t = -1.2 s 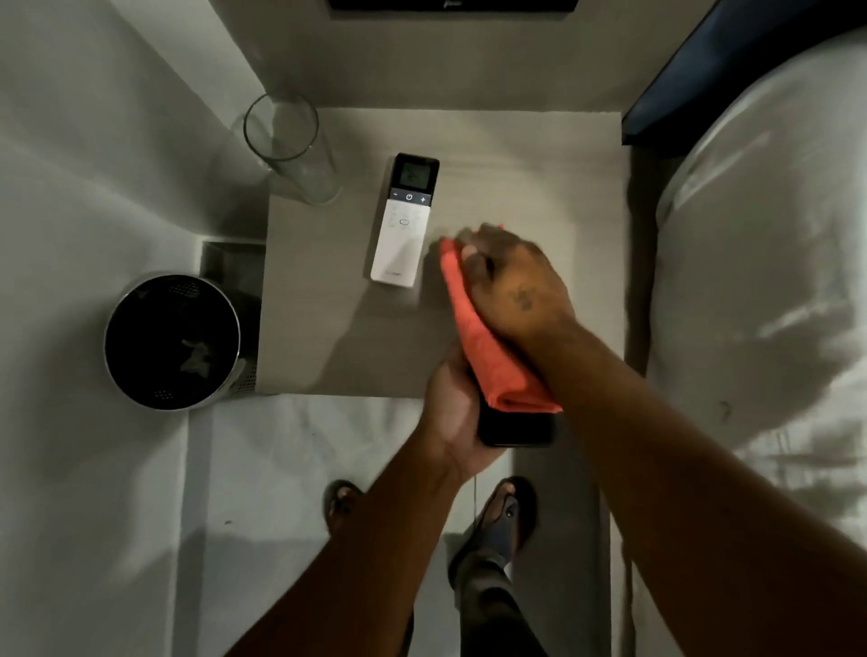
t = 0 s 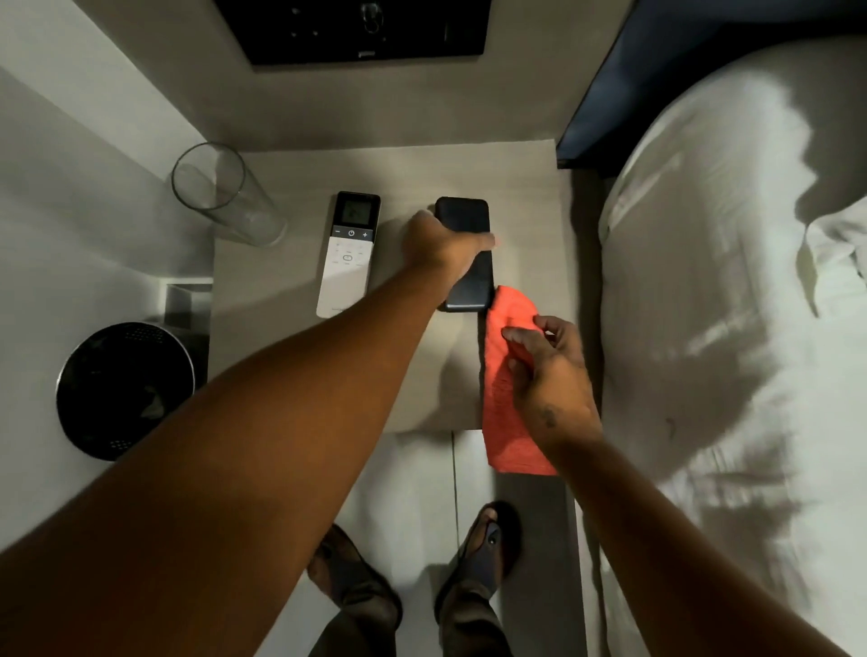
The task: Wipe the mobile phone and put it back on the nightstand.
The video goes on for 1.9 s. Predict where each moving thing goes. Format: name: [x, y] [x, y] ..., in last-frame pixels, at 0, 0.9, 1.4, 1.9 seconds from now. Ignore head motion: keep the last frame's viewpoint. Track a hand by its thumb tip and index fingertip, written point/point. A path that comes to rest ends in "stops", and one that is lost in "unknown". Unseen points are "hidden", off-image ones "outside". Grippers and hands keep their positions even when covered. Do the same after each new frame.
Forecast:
orange-red cleaning cloth: [512, 379] [517, 384] outside outside
left hand: [498, 240]/[452, 227] [501, 303]/[430, 261] [850, 569]/[850, 485] outside
right hand: [518, 358]/[503, 334] [514, 363]/[555, 337] outside outside

